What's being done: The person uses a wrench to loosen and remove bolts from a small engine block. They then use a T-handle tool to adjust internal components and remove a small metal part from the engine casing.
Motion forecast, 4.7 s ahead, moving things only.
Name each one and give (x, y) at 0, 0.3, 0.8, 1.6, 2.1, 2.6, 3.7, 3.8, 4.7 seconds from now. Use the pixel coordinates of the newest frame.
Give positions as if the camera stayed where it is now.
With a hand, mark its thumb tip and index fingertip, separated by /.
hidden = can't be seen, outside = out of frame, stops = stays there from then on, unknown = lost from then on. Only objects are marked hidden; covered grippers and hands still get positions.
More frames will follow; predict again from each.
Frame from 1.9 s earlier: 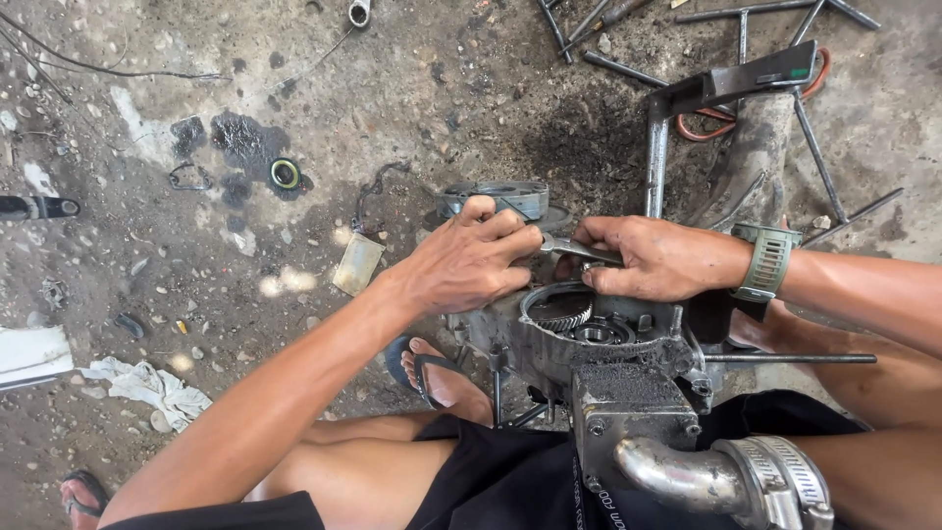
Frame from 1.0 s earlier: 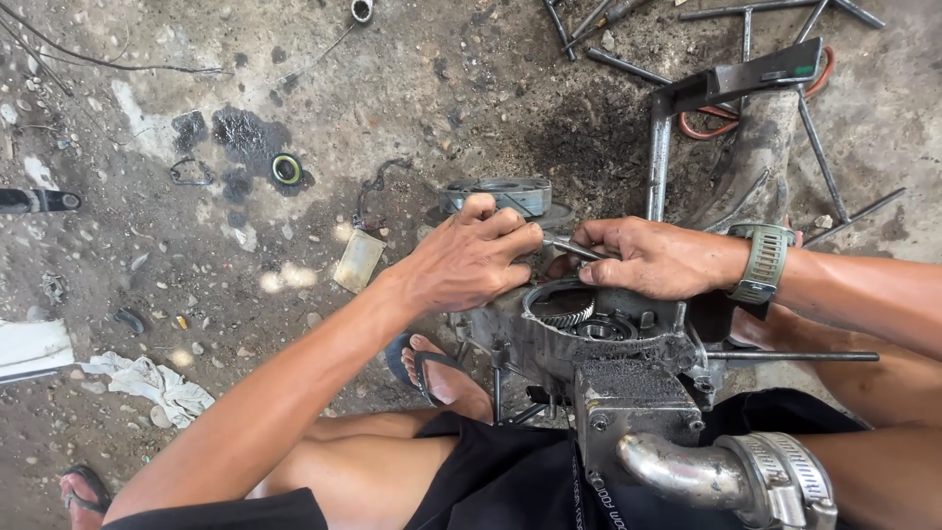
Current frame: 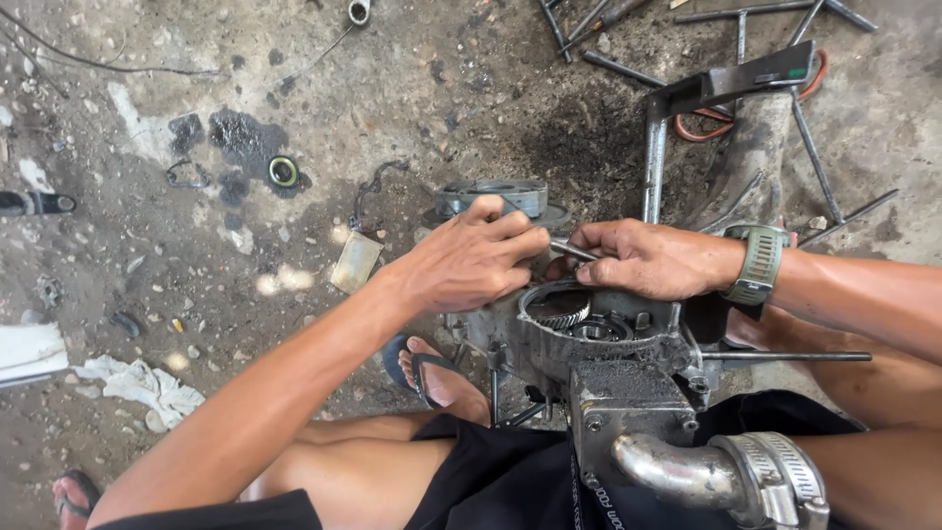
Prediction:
silver open-ended wrench: (575, 252) (574, 251) (573, 248) (576, 252) (576, 252) (677, 202) hidden hidden (411, 268)
left hand: (540, 267)/(509, 273) (539, 263)/(509, 272) (537, 261)/(507, 269) (538, 262)/(510, 271) (537, 261)/(509, 271) (519, 271)/(504, 263) (316, 346)/(305, 324) (304, 348)/(296, 328) (262, 367)/(254, 355)
right hand: (587, 271)/(578, 275) (587, 272)/(578, 277) (590, 274)/(581, 280) (579, 271)/(574, 278) (584, 276)/(576, 279) (677, 251)/(659, 233) (463, 351)/(479, 342) (446, 324)/(461, 319) (435, 338)/(445, 335)

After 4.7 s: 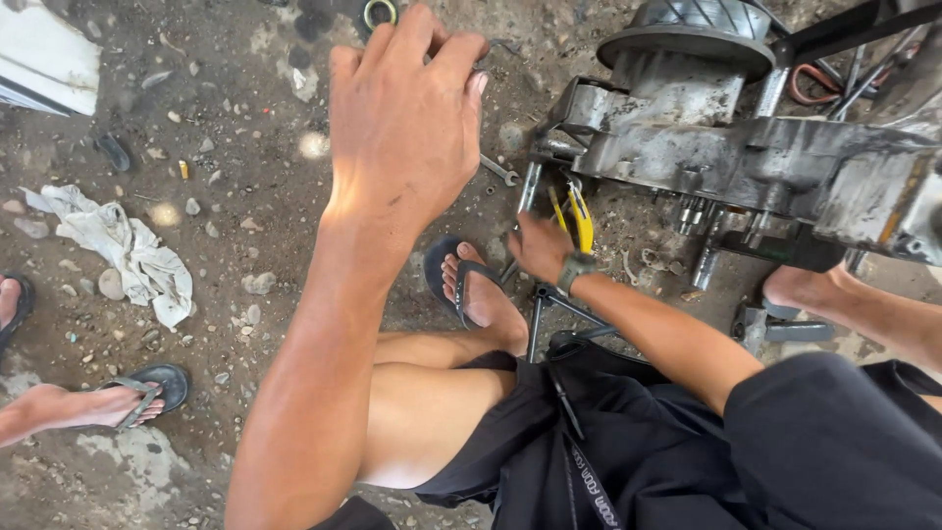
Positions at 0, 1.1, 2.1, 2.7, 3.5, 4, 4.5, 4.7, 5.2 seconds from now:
L-shaped metal socket handle: (508, 271) hidden outside (886, 87) (860, 137) (838, 141) stops
left hand: (473, 80)/(472, 58) (450, 148)/(450, 129) (619, 225)/(619, 219) (662, 224)/(651, 240) (709, 96)/(720, 92) (687, 105)/(703, 112) (700, 118)/(699, 114) (700, 116)/(700, 113) (695, 123)/(702, 116)
right hand: (506, 235)/(514, 237) (544, 258)/(543, 245) outside outside outside outside/(940, 129) outside/(933, 126) outside/(932, 125) outside/(931, 133)

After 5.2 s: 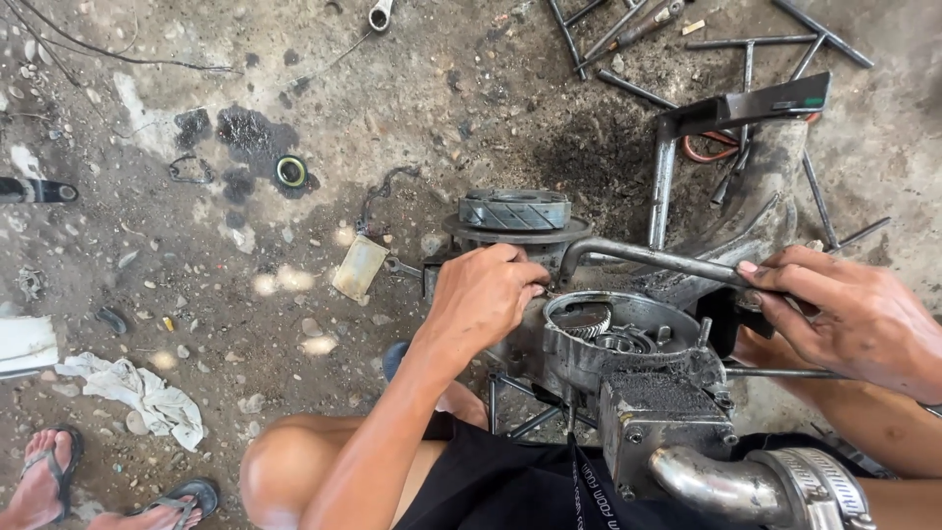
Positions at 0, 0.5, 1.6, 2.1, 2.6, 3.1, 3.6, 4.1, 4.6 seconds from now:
L-shaped metal socket handle: (686, 265) (676, 262) (922, 411) outside (423, 458) (440, 432) (453, 460) stops
small metal socket: hidden hidden hidden hidden (385, 346) (385, 346) (385, 346) (385, 346) (336, 316)
left hand: (537, 288)/(544, 278) (540, 294)/(545, 279) (533, 273)/(534, 290) (409, 312)/(409, 313) (424, 302)/(422, 297) (417, 301)/(416, 295) (403, 305)/(402, 301) (397, 305)/(399, 302) (349, 305)/(349, 296)
right hand: (764, 301)/(748, 278) (757, 303)/(738, 280) (928, 306)/outside outside/(592, 496) (521, 355)/(519, 343) (522, 355)/(518, 343) (437, 315)/(426, 303) (412, 305)/(419, 294) (348, 288)/(353, 276)

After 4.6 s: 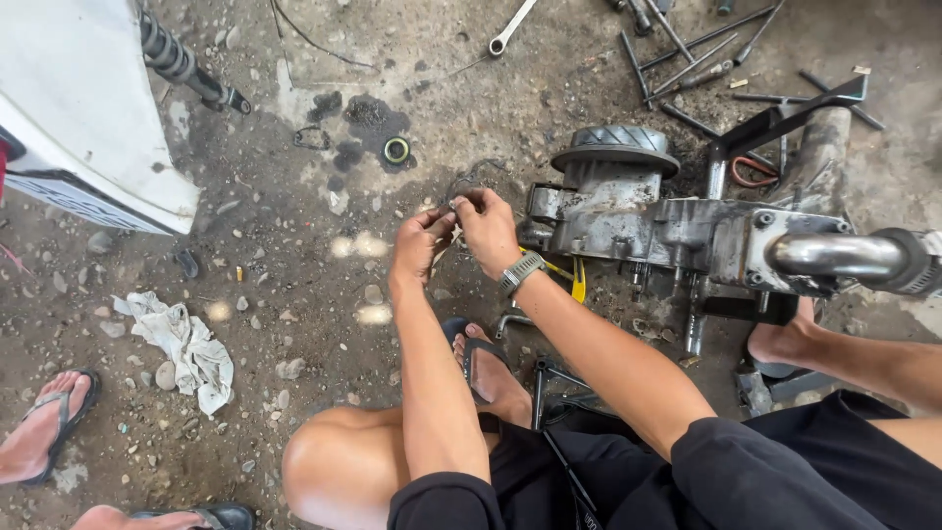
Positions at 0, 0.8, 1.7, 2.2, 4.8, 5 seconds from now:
small metal socket: (456, 205) (574, 312) outside (668, 74) hidden hidden
left hand: (457, 215)/(455, 213) (461, 164)/(485, 170) outside outside (540, 162)/(560, 191) (574, 255)/(592, 264)
right hand: (462, 197)/(462, 196) (584, 305)/(560, 291) outside/(681, 3) (675, 64)/(669, 79) unknown

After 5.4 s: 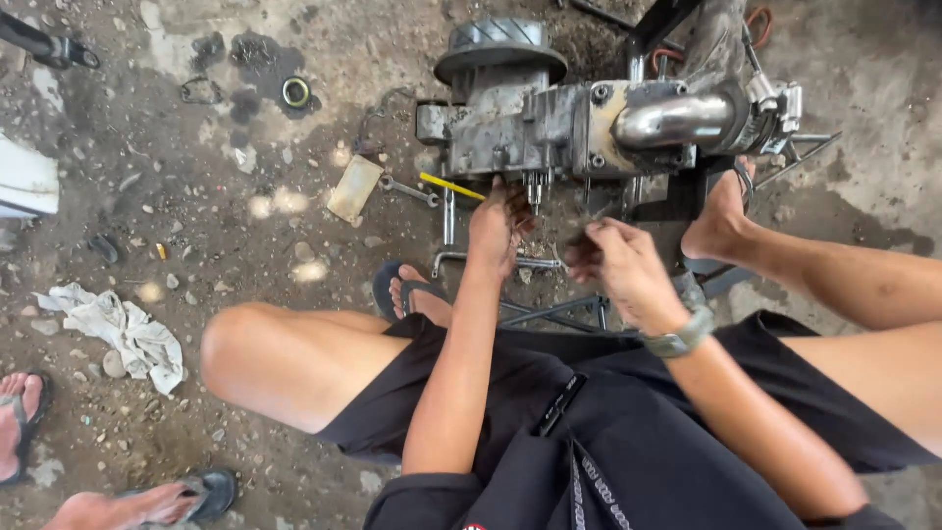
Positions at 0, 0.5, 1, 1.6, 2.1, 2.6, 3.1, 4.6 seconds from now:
left hand: (499, 188)/(525, 200) (515, 181)/(535, 197) (523, 189)/(533, 209) (523, 182)/(538, 205) (524, 191)/(538, 211) (539, 205)/(542, 201) (527, 204)/(535, 210) (498, 195)/(521, 210)
right hand: (590, 231)/(573, 249) (537, 214)/(534, 235) (535, 211)/(528, 244) (534, 211)/(528, 245) (542, 217)/(537, 230) (537, 218)/(537, 234) (538, 219)/(534, 228) (578, 218)/(570, 227)

